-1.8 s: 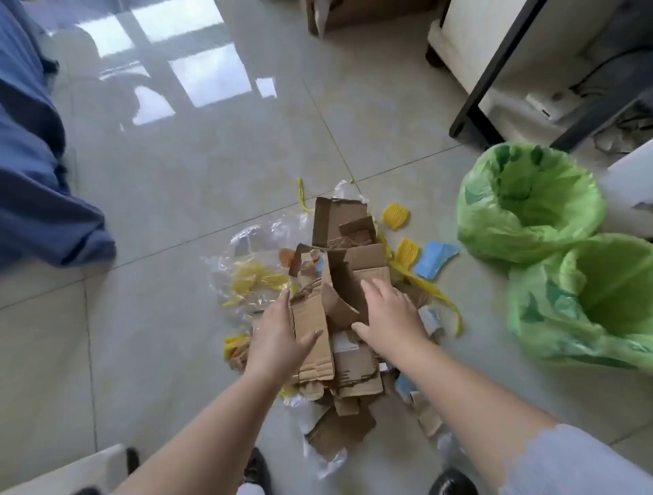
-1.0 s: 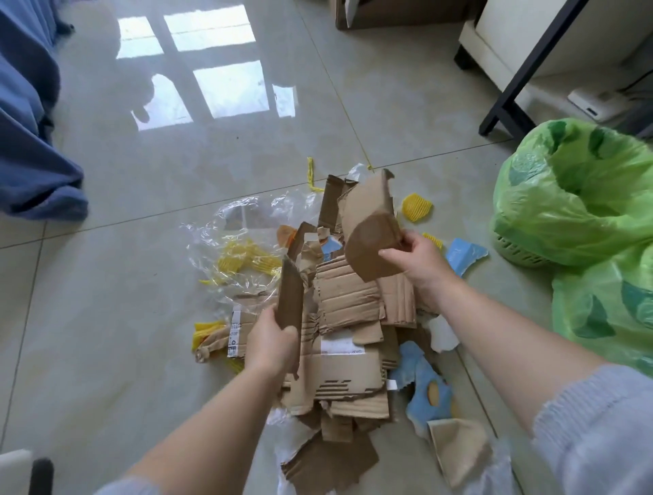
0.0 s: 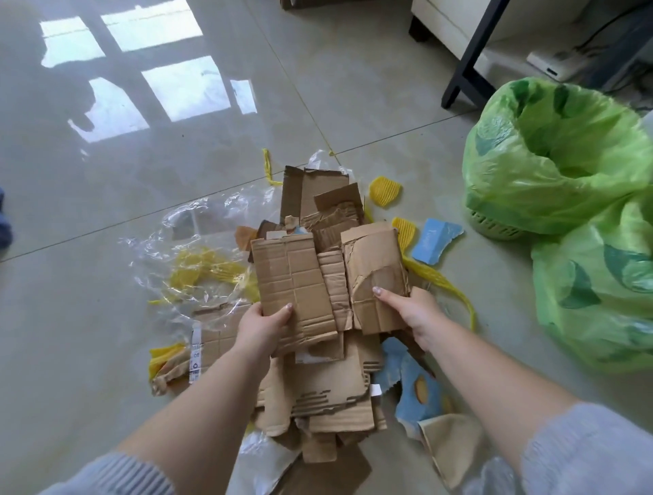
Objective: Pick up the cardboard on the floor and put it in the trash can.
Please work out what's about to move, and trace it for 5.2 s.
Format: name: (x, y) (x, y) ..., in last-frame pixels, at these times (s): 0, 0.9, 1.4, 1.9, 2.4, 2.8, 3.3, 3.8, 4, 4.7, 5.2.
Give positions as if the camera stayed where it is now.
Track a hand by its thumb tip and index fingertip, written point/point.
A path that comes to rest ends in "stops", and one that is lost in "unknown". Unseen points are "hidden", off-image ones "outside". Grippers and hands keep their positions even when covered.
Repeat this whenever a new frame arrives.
flat brown cardboard sheet: (294, 291) (191, 283) (219, 248) outside outside outside outside hidden hidden hidden hidden
folded brown cardboard with rounded flap: (374, 278) (306, 287) (385, 243) outside outside outside outside hidden hidden hidden hidden
slotted cardboard with white shipping label: (321, 378) (321, 378) (321, 378) (321, 378) (321, 378) (321, 378) (321, 378) (321, 378) (342, 349) (336, 351) (303, 301)
blue carton piece and tan paper bunch: (434, 416) (434, 416) (434, 416) (434, 416) (434, 416) (434, 416) (434, 416) (434, 416) (434, 416) (445, 403) (428, 318)
left hand: (292, 304)/(285, 304) (207, 303)/(208, 297) (240, 267)/(232, 255) outside outside outside (507, 269)/(502, 250) (306, 352)/(301, 327) (336, 369)/(327, 312) (335, 354)/(320, 300) (280, 285)/(282, 287)
right hand: (367, 283)/(385, 287) (303, 292)/(324, 298) (381, 258)/(401, 249) outside outside outside (604, 309)/(631, 298) (411, 392)/(411, 368) (440, 431)/(435, 384) (450, 409)/(448, 390) (429, 320)/(429, 322)

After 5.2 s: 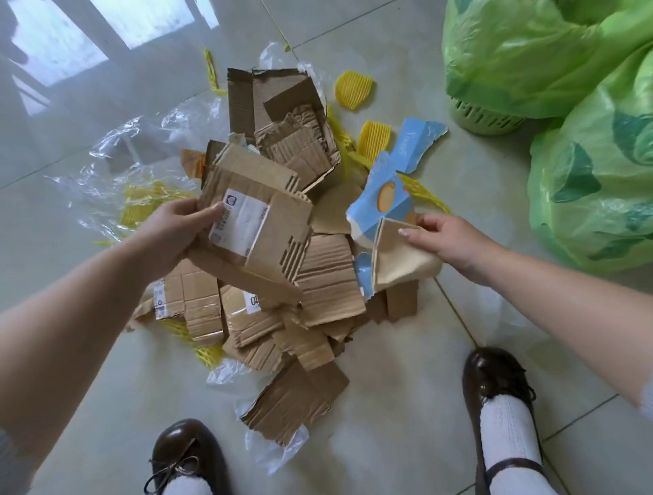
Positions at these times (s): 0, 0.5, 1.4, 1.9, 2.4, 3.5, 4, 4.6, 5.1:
slotted cardboard with white shipping label: (253, 225) (268, 238) (166, 288) (250, 298) (183, 287) hidden outside outside outside
blue carton piece and tan paper bunch: (393, 230) (355, 198) (354, 242) (333, 250) (363, 235) outside outside outside outside
left hand: (226, 209)/(231, 212) (252, 217)/(247, 218) (126, 295)/(146, 280) (219, 293)/(223, 281) (146, 274)/(149, 255) outside outside outside (420, 225)/(414, 221)
right hand: (398, 233)/(399, 235) (350, 198)/(366, 203) (352, 245)/(358, 247) (330, 248)/(350, 245) (363, 231)/(370, 226) outside outside outside (649, 188)/(639, 175)

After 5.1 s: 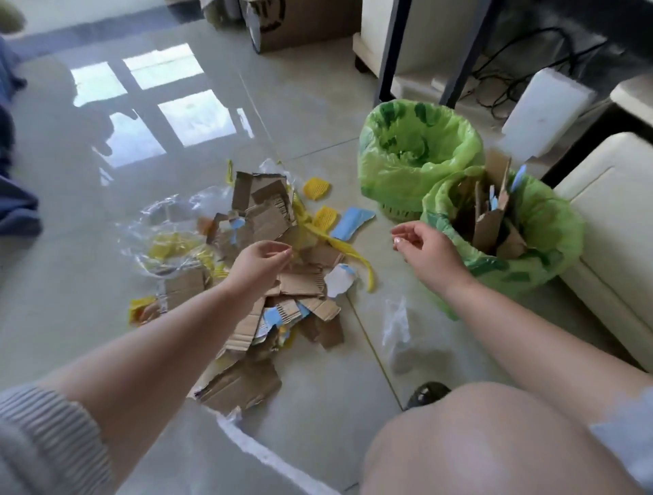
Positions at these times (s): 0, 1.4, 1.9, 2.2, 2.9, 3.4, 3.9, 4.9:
stack of plain brown cardboard pieces: (301, 281) (272, 235) (274, 233) (265, 230) (265, 231) (261, 236) (236, 228) (237, 311)
cardboard scraps with blue-orange carton fragment: (340, 279) (327, 251) (323, 264) (328, 258) (313, 294) (312, 288) (320, 268) (279, 306)
left hand: (292, 249)/(295, 249) (263, 242)/(255, 244) (266, 237)/(259, 226) (255, 238)/(250, 215) (256, 232)/(253, 228) (252, 238)/(246, 231) (230, 228)/(232, 221) (237, 312)/(235, 306)
right hand: (396, 239)/(389, 233) (319, 250)/(323, 252) (321, 266)/(325, 256) (320, 258)/(327, 245) (311, 294)/(313, 284) (311, 290)/(314, 279) (314, 265)/(315, 261) (272, 298)/(280, 298)

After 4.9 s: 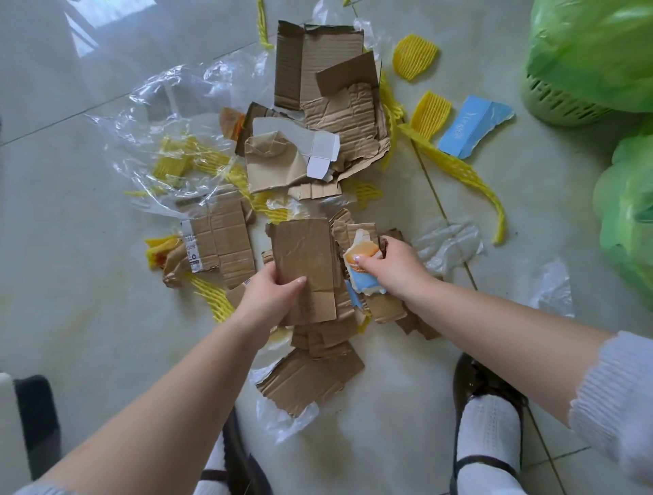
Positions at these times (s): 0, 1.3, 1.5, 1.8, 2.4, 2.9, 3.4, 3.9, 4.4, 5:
stack of plain brown cardboard pieces: (304, 270) hidden hidden hidden outside outside outside hidden hidden hidden
cardboard scraps with blue-orange carton fragment: (364, 263) hidden hidden outside outside outside outside hidden hidden hidden
blue scrap and labelled cardboard bunch: (387, 265) (387, 265) (387, 265) (387, 265) (387, 265) (387, 265) (387, 265) (387, 265) (379, 272) (255, 257)
bunch of creased brown cardboard strips: (425, 303) (425, 303) (425, 303) (425, 303) (425, 303) (425, 303) (425, 303) (425, 303) (420, 330) (407, 263)

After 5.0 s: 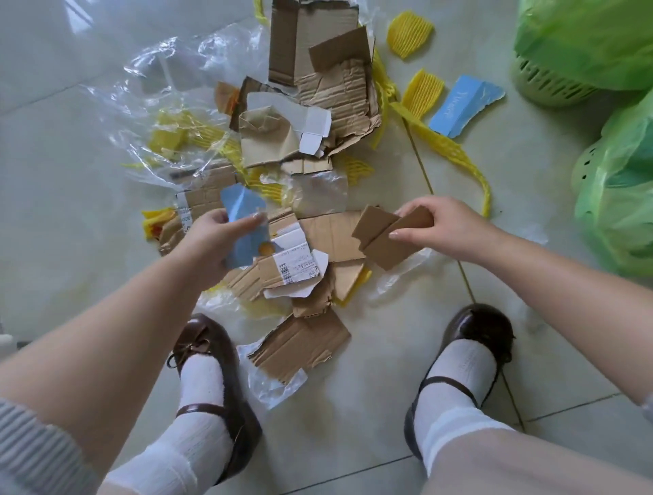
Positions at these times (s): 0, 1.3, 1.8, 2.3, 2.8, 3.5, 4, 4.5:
blue scrap and labelled cardboard bunch: (245, 225) (239, 236) (257, 229) (187, 220) (190, 216) (108, 211) (225, 96) outside
bunch of creased brown cardboard strips: (391, 235) (361, 217) (342, 201) (346, 247) (335, 253) (351, 224) (589, 105) outside
left hand: (267, 216)/(257, 219) (249, 235)/(241, 230) (262, 233)/(245, 227) (199, 212)/(189, 215) (200, 206)/(186, 212) (119, 192)/(111, 197) (243, 77)/(225, 76) outside
right hand: (388, 235)/(395, 225) (352, 210)/(363, 195) (342, 203)/(358, 175) (344, 243)/(346, 240) (331, 249)/(346, 230) (345, 214)/(358, 208) (586, 83)/(615, 68) outside

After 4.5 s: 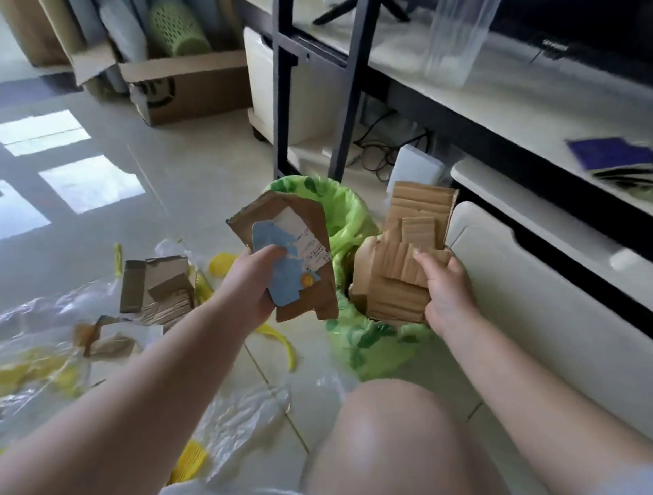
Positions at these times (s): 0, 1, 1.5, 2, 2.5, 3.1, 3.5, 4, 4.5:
blue scrap and labelled cardboard bunch: (288, 255) (392, 248) (381, 256) (379, 260) (372, 259) (372, 259) hidden hidden hidden
bunch of creased brown cardboard strips: (408, 255) (417, 245) (395, 254) (392, 263) (387, 257) (387, 257) hidden hidden hidden
blue carton strip with white lettering: (265, 296) (265, 296) (265, 296) (265, 296) (265, 296) (265, 296) (265, 296) (262, 307) (253, 286)
torn corrugated cardboard and paper bunch: (158, 311) (158, 311) (158, 311) (158, 311) (158, 311) (158, 311) (158, 311) (176, 338) (145, 338)
left hand: (289, 255)/(292, 245) (400, 275)/(407, 257) (387, 286)/(376, 265) (372, 292)/(377, 236) (287, 308)/(283, 281) (122, 382)/(115, 371) (162, 313)/(168, 295) (177, 303)/(190, 304) (150, 315)/(164, 301)
right hand: (409, 248)/(414, 250) (404, 259)/(405, 245) (385, 280)/(393, 256) (383, 290)/(392, 276) (359, 265)/(366, 243) (235, 330)/(234, 316) (265, 295)/(262, 280) (275, 294)/(262, 286) (263, 290)/(265, 286)

